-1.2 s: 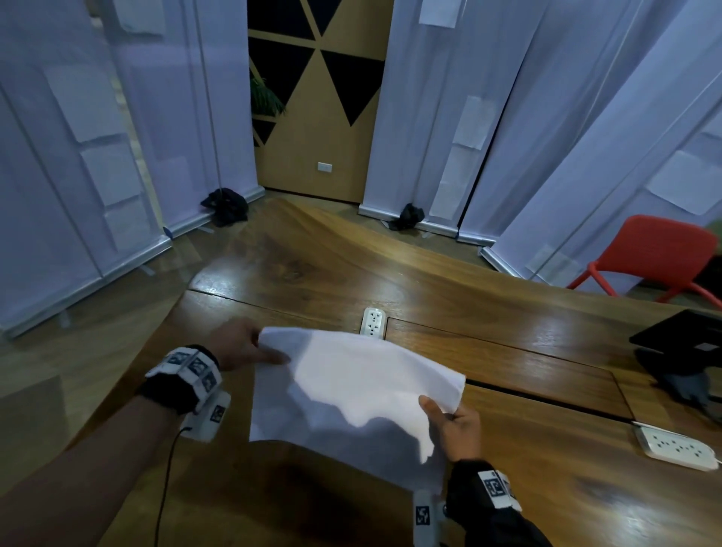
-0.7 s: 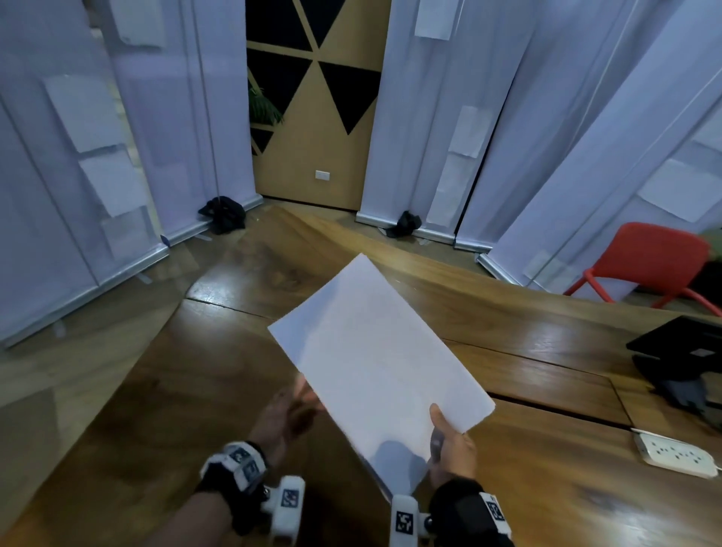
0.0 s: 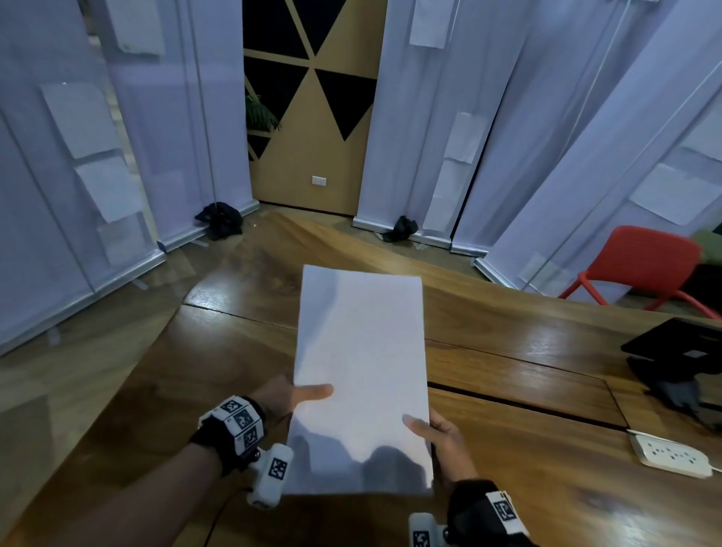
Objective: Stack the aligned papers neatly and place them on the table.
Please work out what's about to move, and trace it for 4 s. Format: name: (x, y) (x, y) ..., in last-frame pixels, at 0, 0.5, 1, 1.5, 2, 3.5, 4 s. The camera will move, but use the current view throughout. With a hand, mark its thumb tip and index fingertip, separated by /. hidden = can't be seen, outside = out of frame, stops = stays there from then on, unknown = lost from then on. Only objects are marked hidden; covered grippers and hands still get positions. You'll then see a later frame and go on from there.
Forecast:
stack of white papers: (361, 378) (362, 419) (370, 396) (368, 401) (372, 409) (352, 459) (352, 459)
left hand: (333, 391)/(333, 383) (326, 407)/(324, 401) (334, 403)/(330, 389) (335, 424)/(335, 407) (331, 434)/(335, 429) (310, 439)/(294, 417) (307, 441)/(298, 419)
right hand: (401, 423)/(401, 408) (387, 432)/(397, 426) (392, 425)/(396, 425) (388, 442)/(396, 425) (399, 455)/(402, 448) (405, 472)/(406, 451) (404, 471)/(402, 454)

